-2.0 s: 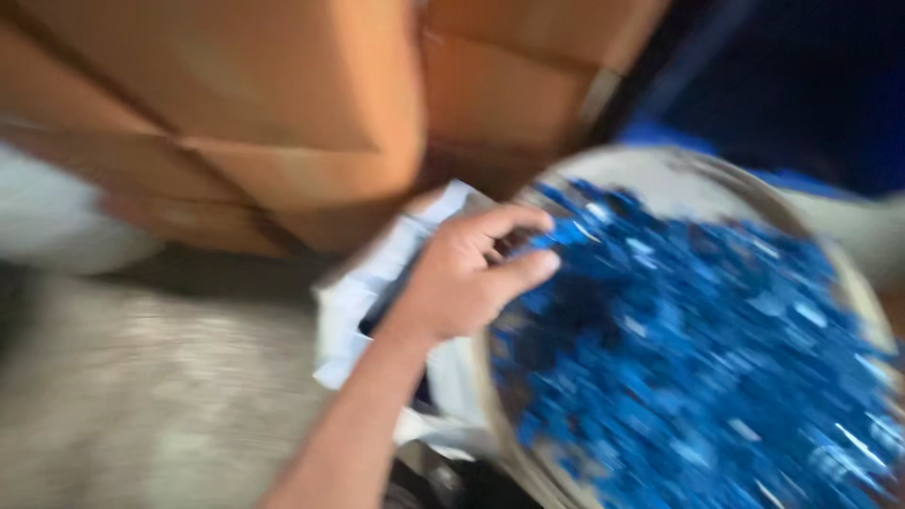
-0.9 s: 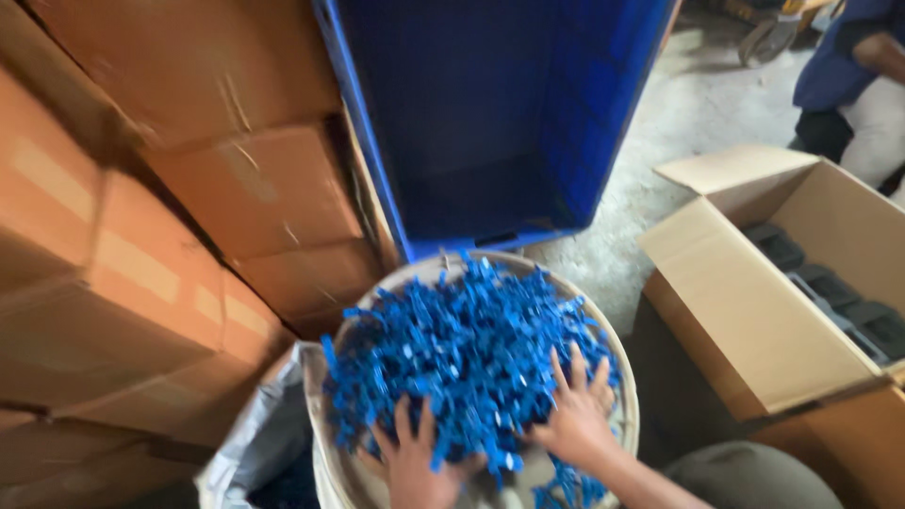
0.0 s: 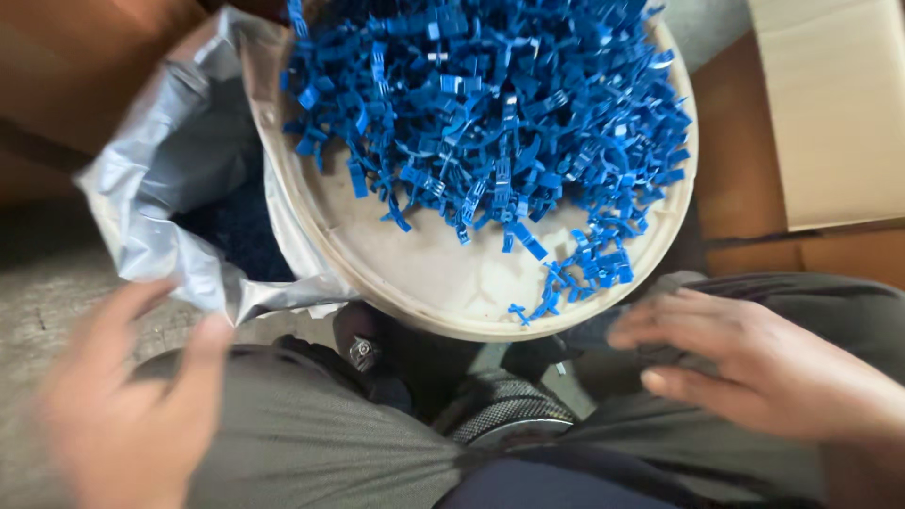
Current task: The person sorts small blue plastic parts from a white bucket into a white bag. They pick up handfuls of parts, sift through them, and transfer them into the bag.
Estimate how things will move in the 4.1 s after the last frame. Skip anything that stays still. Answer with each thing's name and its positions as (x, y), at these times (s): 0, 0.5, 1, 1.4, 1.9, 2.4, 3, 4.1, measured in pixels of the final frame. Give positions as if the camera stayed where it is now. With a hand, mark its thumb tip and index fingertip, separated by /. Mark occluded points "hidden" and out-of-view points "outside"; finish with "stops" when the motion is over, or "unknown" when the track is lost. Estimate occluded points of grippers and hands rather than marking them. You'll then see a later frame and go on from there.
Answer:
white plastic bag: (198, 177) (198, 177) (198, 177) (198, 177) (198, 177) (216, 223) (153, 253) (256, 266)
left hand: (222, 337)/(174, 305) (157, 460)/(126, 446) (218, 459)/(175, 442) (297, 413)/(252, 394) (273, 397)/(215, 354) (164, 229)/(107, 230) outside outside
right hand: (652, 388)/(624, 342) (502, 394)/(494, 377) (419, 344)/(422, 337) (393, 337)/(396, 333) (413, 334)/(414, 330) (365, 347)/(362, 337) (213, 349)/(158, 286) (284, 205)/(294, 199)

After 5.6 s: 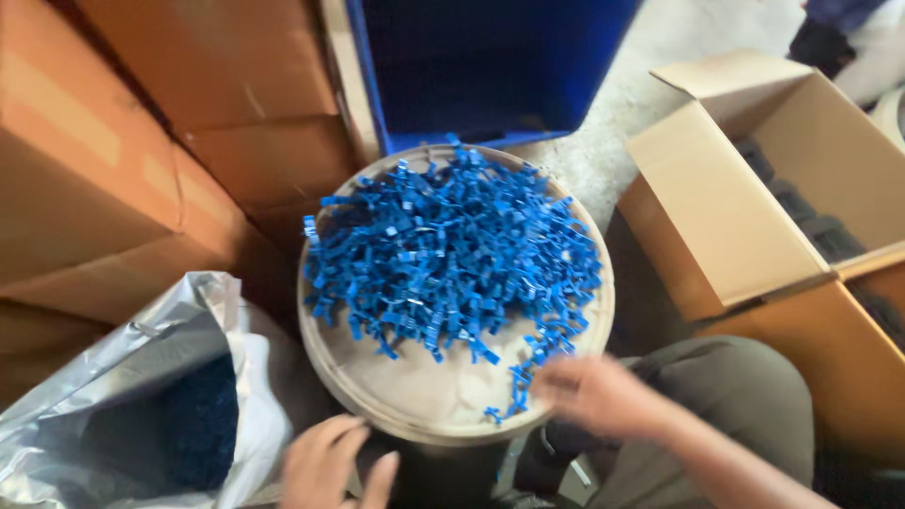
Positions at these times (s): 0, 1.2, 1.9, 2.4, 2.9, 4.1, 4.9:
round white bucket lid: (457, 294) (456, 293) (458, 295) (459, 309) (462, 310) (474, 286) (469, 285)
left hand: (378, 453)/(351, 427) (341, 350)/(323, 355) (340, 364)/(332, 365) (339, 385)/(323, 389) (320, 339)/(306, 337) (294, 339)/(307, 372) (303, 313)/(307, 329)
right hand: (544, 395)/(540, 386) (599, 279)/(596, 289) (603, 287)/(597, 306) (601, 300)/(597, 314) (598, 230)/(588, 259) (600, 208)/(602, 223) (608, 213)/(608, 215)

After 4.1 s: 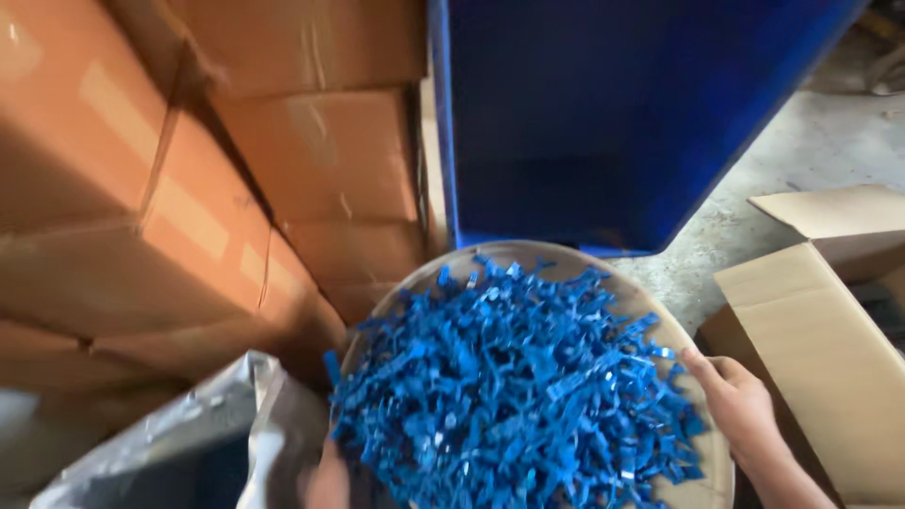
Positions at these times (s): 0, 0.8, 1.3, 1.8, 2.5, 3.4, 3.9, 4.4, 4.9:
round white bucket lid: (530, 410) (529, 418) (531, 433) stops
left hand: (338, 430)/(344, 463) (348, 419)/(350, 434) outside outside outside outside outside outside outside
right hand: (690, 357)/(691, 368) (700, 359)/(699, 356) outside outside outside outside outside outside outside

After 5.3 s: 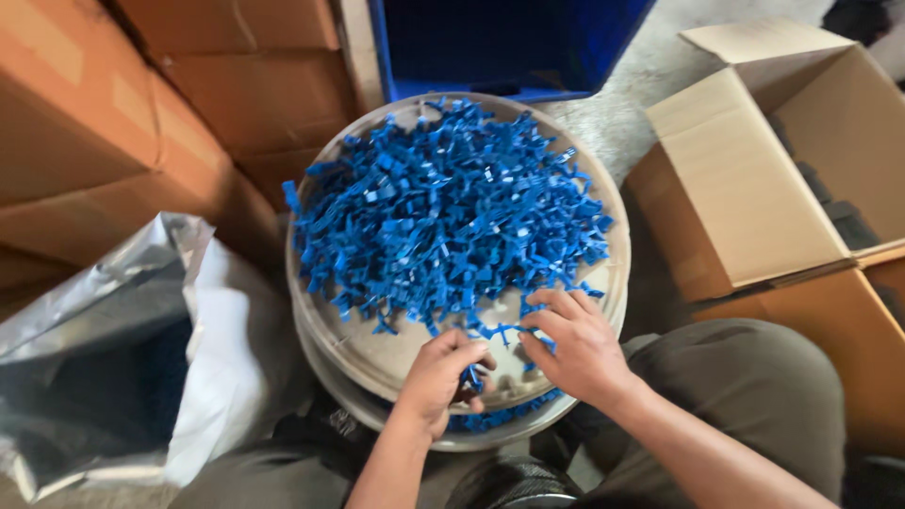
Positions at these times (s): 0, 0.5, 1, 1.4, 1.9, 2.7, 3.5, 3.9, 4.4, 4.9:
handful of blue plastic parts: (470, 379) (490, 340) (449, 322) (447, 365) (450, 371) (463, 364) (477, 356) (461, 368) (467, 360) (475, 340)
left hand: (482, 342)/(475, 353) (499, 340)/(496, 352) (465, 318)/(472, 331) (450, 323)/(456, 337) (449, 324)/(461, 331) (475, 338)/(478, 339) (487, 354)/(487, 336) (461, 338)/(465, 336) (491, 349)/(489, 351) (479, 354)/(468, 354)
right hand: (524, 337)/(526, 327) (517, 337)/(519, 328) (494, 372)/(486, 356) (501, 379)/(504, 367) (511, 332)/(514, 321) (544, 335)/(544, 317) (506, 375)/(507, 359) (531, 331)/(541, 313) (533, 334)/(549, 327) (501, 382)/(506, 376)

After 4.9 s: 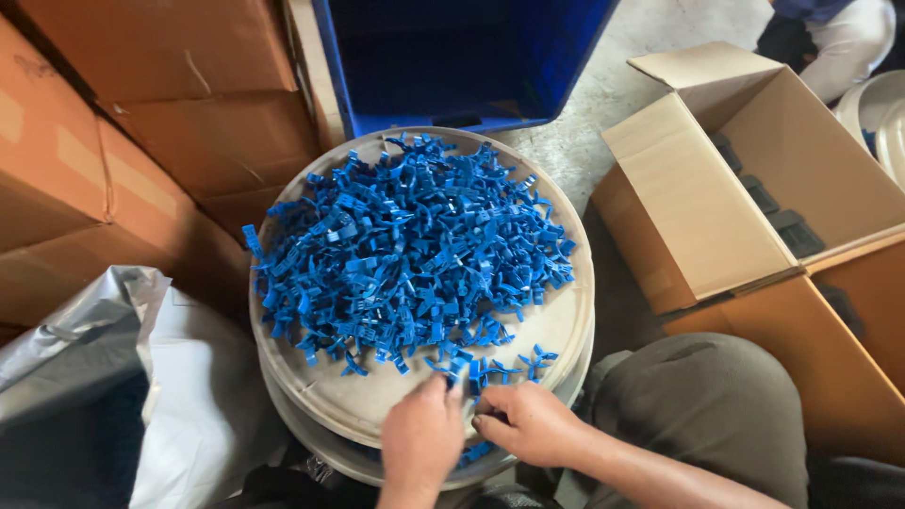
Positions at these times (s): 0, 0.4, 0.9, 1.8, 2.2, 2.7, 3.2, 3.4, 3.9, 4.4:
handful of blue plastic parts: (452, 379) (478, 407) (433, 401) (437, 412) (446, 413) (453, 405) (449, 397) (467, 384) (422, 397) (460, 414)
left hand: (458, 393)/(447, 394) (483, 420)/(479, 411) (431, 367)/(434, 365) (444, 375)/(448, 371) (452, 372)/(455, 375) (465, 376)/(467, 379) (469, 381)/(474, 388) (462, 387)/(458, 390) (423, 366)/(424, 357) (445, 360)/(462, 370)
right hand: (480, 421)/(485, 413) (488, 406)/(489, 385) (533, 370)/(524, 341) (528, 364)/(529, 348) (531, 350)/(523, 333) (508, 351)/(518, 337) (481, 419)/(480, 399) (482, 414)/(488, 400) (523, 345)/(528, 323) (480, 387)/(476, 361)

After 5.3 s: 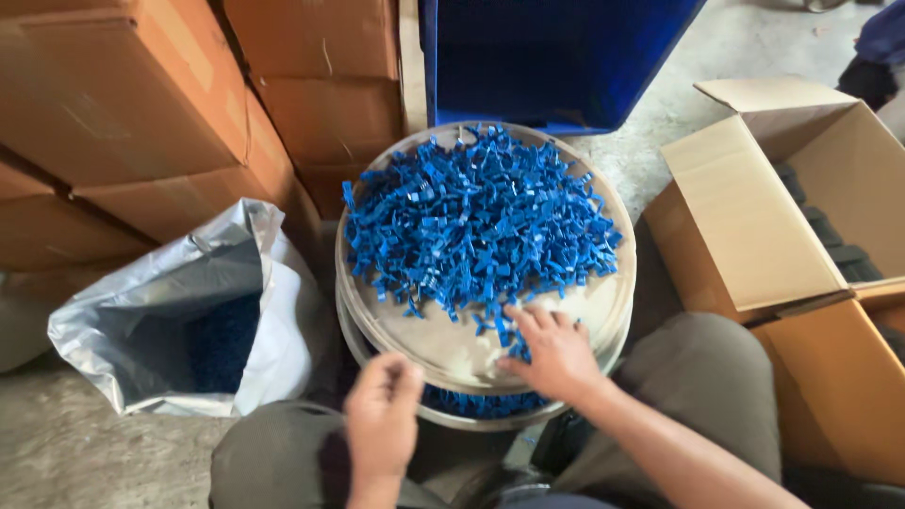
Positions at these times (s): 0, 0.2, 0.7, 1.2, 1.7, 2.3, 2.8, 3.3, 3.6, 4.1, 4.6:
round white bucket lid: (488, 257) (488, 257) (488, 257) (488, 257) (488, 257) (485, 247) (482, 246) (482, 237) stops
left hand: (416, 365)/(408, 352) (464, 371)/(452, 346) (499, 333)/(470, 338) (468, 334)/(457, 327) (471, 321)/(468, 322) (478, 323)/(468, 313) (473, 323)/(463, 319) (471, 311)/(464, 311) (476, 316)/(466, 316) (474, 311)/(468, 298) (470, 312)/(469, 311)
right hand: (505, 364)/(508, 308) (512, 363)/(510, 334) (525, 373)/(514, 359) (531, 361)/(519, 332) (525, 353)/(517, 335) (522, 347)/(517, 330) (502, 354)/(504, 329) (542, 311)/(547, 284) (516, 348)/(506, 308) (510, 380)/(500, 357) (520, 406)/(499, 393)

